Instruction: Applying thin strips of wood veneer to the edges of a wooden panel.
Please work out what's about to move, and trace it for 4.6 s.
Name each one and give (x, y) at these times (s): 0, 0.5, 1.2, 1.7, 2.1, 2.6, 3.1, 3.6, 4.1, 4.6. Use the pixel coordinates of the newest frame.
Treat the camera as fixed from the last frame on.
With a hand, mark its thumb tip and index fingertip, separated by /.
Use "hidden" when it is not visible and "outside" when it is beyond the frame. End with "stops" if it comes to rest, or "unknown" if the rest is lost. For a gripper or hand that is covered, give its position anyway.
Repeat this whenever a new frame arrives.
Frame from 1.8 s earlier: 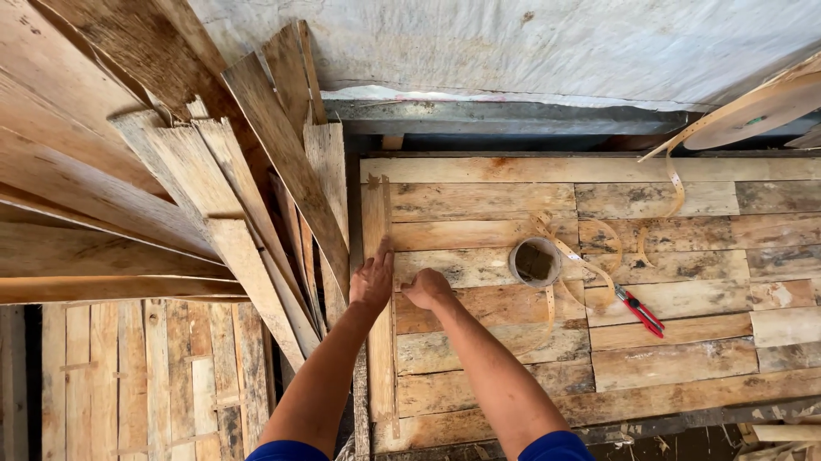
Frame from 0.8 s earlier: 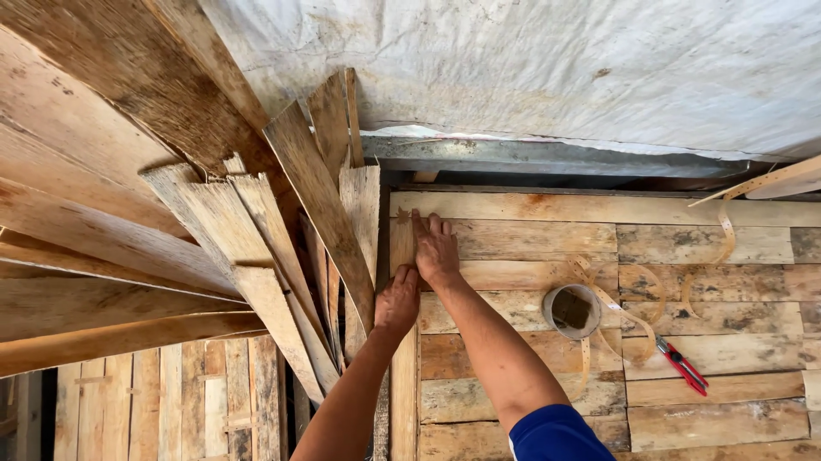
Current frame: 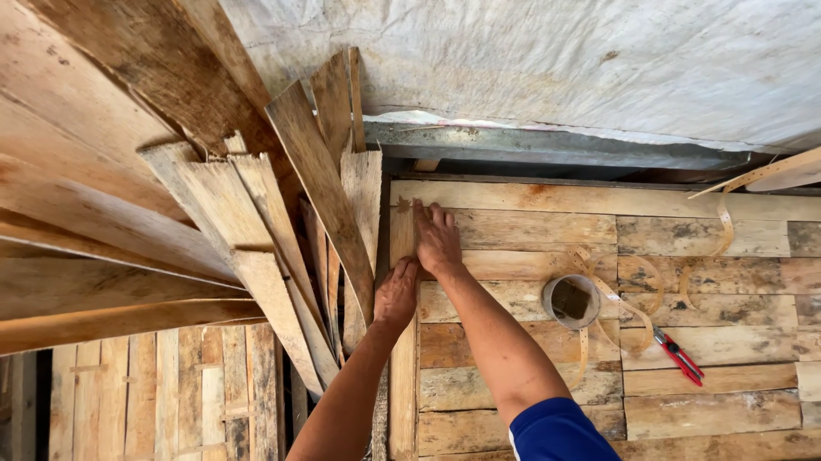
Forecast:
small plastic cup with sponge: (571, 300) (571, 300) (571, 300) (571, 300) (571, 300) (571, 300) (571, 300) (583, 302) (617, 310) (631, 300)
long curled strip of brown paper tape: (625, 303) (625, 303) (625, 303) (625, 303) (625, 303) (625, 303) (625, 303) (625, 303) (625, 303) (578, 322)
left hand: (413, 278)/(415, 262) (414, 310)/(413, 282) (438, 376)/(429, 373) (471, 372)/(468, 366) (488, 372)/(470, 347) (482, 377)/(468, 346) (483, 372)/(472, 353) (489, 370)/(477, 353) (542, 362)/(505, 348) (554, 372)/(541, 334)
right hand: (431, 238)/(418, 200) (431, 278)/(436, 256) (470, 371)/(480, 374) (535, 368)/(534, 359) (556, 378)/(555, 365) (556, 377)/(551, 363) (546, 333)/(551, 301) (571, 315)/(585, 297) (616, 318)/(613, 303) (628, 312)/(621, 293)

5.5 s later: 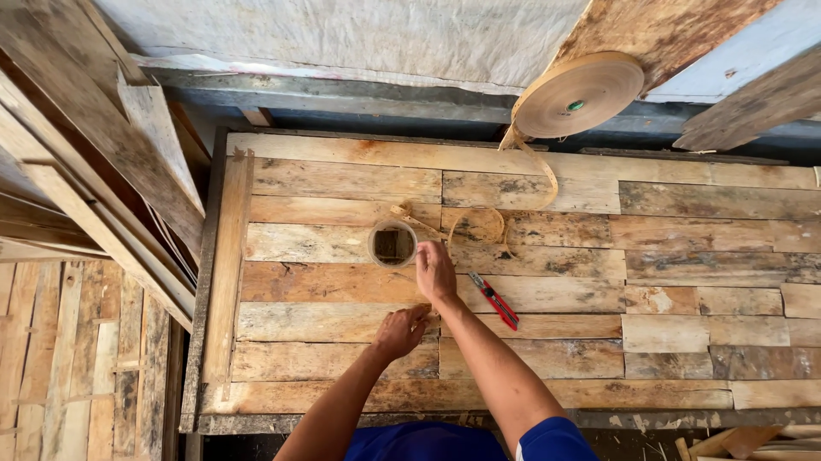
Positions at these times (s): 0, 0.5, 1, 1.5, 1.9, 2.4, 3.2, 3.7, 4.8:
long curled strip of brown paper tape: (443, 236) (454, 287) (462, 306) (425, 324) (427, 332) (436, 313) (426, 308) stops
left hand: (427, 319)/(429, 313) (411, 304)/(411, 305) (397, 288)/(402, 294) (400, 294)/(409, 295) (404, 293)/(415, 301) (427, 303)/(431, 307) (415, 304)/(414, 306) (418, 303)/(416, 303) (411, 298)/(419, 302)
right hand: (419, 250)/(419, 244) (460, 246)/(473, 233) (494, 259)/(500, 246) (405, 287)/(401, 271) (409, 281)/(407, 265) (453, 263)/(465, 247) (435, 300)/(431, 288) (425, 302)/(426, 299) (442, 269)/(427, 271)

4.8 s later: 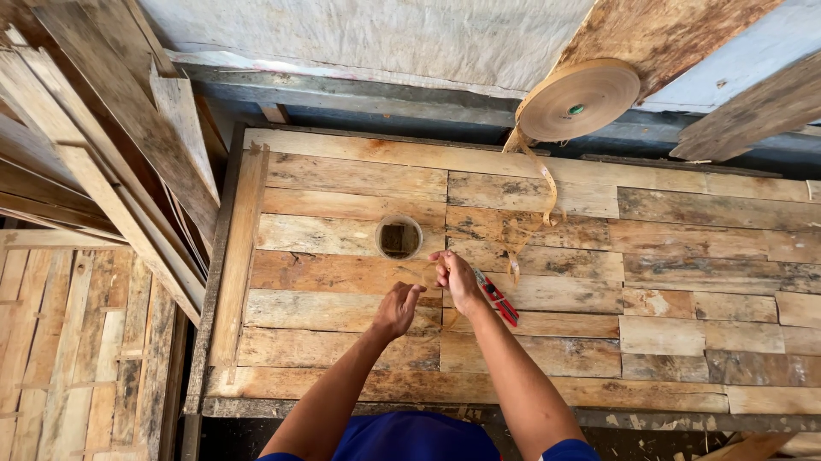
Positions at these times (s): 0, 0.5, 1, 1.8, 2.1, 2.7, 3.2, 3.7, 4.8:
long curled strip of brown paper tape: (430, 288) (419, 280) (411, 304) (405, 288) (408, 283) (413, 290) (417, 284) stops
short piece of brown paper tape: hidden hidden hidden hidden hidden hidden (407, 232) (404, 231) (399, 210)
left hand: (414, 285)/(421, 291) (428, 285)/(424, 277) (416, 275)/(419, 273) (390, 252)/(397, 267) (397, 249)/(395, 257) (392, 237)/(389, 241) (393, 235)/(389, 240) (397, 238)/(393, 239) (371, 220)/(374, 226)
right hand: (445, 259)/(431, 261) (428, 259)/(419, 248) (421, 255)/(415, 239) (411, 251)/(410, 243) (416, 238)/(415, 232) (416, 222)/(426, 210) (399, 232)/(418, 225) (402, 227)/(420, 225) (429, 195)/(431, 200)

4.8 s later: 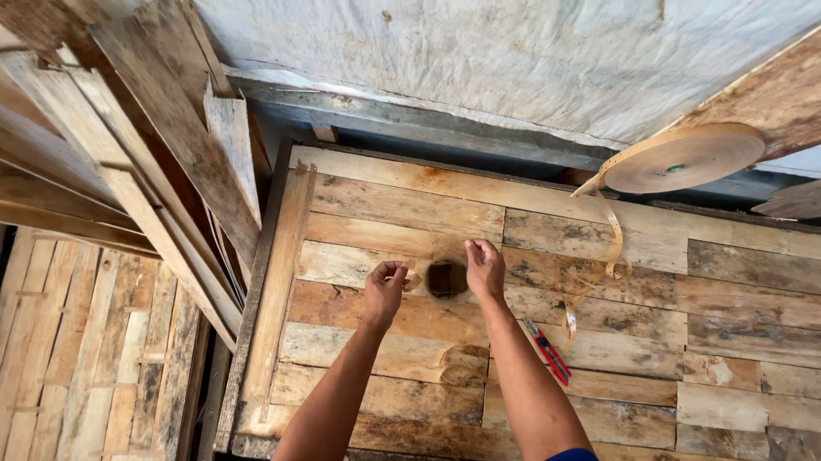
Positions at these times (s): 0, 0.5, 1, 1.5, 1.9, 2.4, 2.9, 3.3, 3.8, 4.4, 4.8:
short piece of brown paper tape: (434, 255) (413, 228) (416, 226) (396, 225) (385, 224) stops
left hand: (404, 265)/(406, 270) (400, 234)/(402, 237) (402, 216)/(404, 222) (381, 214)/(383, 220) (369, 216)/(372, 220) stops
right hand: (467, 242)/(468, 247) (427, 192)/(422, 186) (421, 192)/(422, 189) (410, 194)/(419, 195) (385, 191)/(387, 190) (375, 197)/(386, 198) (374, 199)/(387, 199) (375, 198)/(387, 199) (374, 199)/(387, 198) stops

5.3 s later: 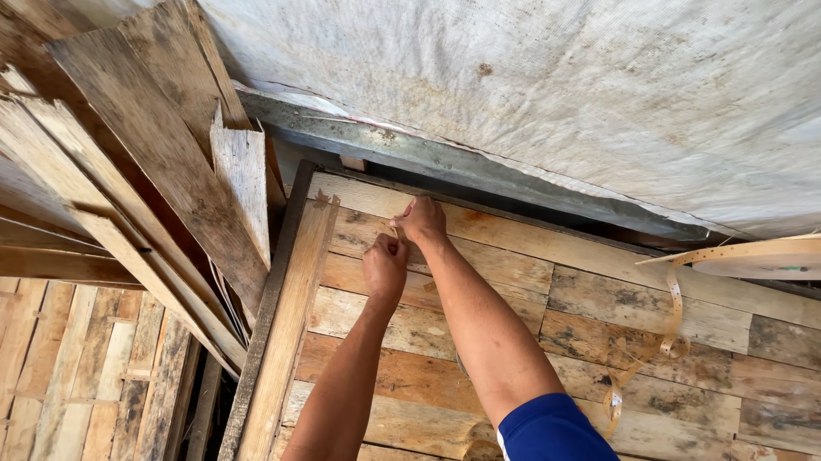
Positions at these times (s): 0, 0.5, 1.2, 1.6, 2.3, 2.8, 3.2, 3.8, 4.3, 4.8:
short piece of brown paper tape: (399, 236) (408, 248) (415, 267) (416, 268) (411, 256) (432, 274) (455, 299) (475, 268) stops
left hand: (404, 241)/(399, 249) (408, 249)/(405, 253) (397, 243)/(398, 250) (397, 245)/(398, 250) (401, 251)/(403, 251) (423, 271)/(423, 271) (441, 281)/(438, 275) (467, 260)/(467, 264) stops
right hand: (390, 224)/(409, 220) (391, 223)/(409, 218) (393, 225)/(412, 219) (393, 217)/(412, 218) (419, 225)/(410, 224) (443, 280)/(446, 289) (470, 297)/(468, 298) (499, 242)/(498, 240) (483, 234)/(485, 233) (476, 239)/(486, 240)

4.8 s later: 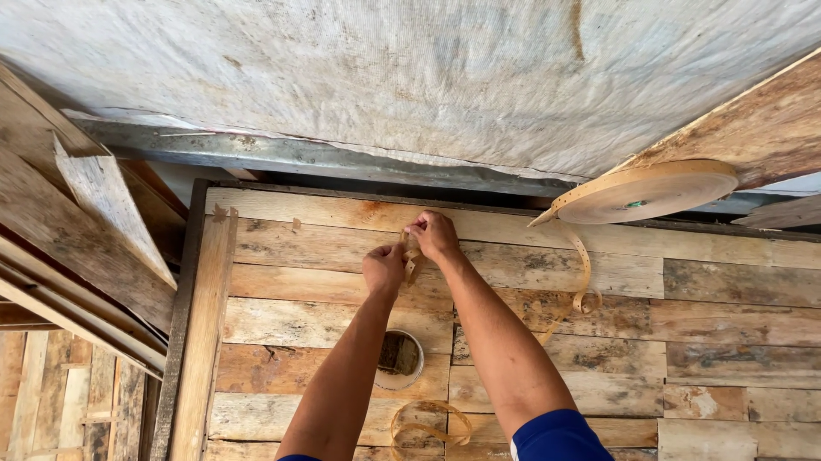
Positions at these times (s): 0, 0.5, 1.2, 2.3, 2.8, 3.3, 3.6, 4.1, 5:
short piece of brown paper tape: (410, 261) (411, 261) (412, 261) (415, 260) (410, 241) (409, 256) (408, 265) (399, 270) (402, 276)
left hand: (401, 243)/(401, 252) (400, 243)/(403, 250) (401, 241)/(404, 249) (406, 238)/(405, 246) (408, 242)/(403, 248) (416, 250)/(411, 254) (391, 244)/(388, 251) (382, 251)/(379, 250) (379, 260)/(384, 261)
right hand: (406, 228)/(417, 228) (403, 228)/(415, 228) (404, 226)/(418, 228) (402, 231)/(421, 225) (400, 235)/(417, 225) (400, 234)/(418, 224) (404, 228)/(420, 225) (409, 223)/(427, 221) (441, 222)/(441, 224)

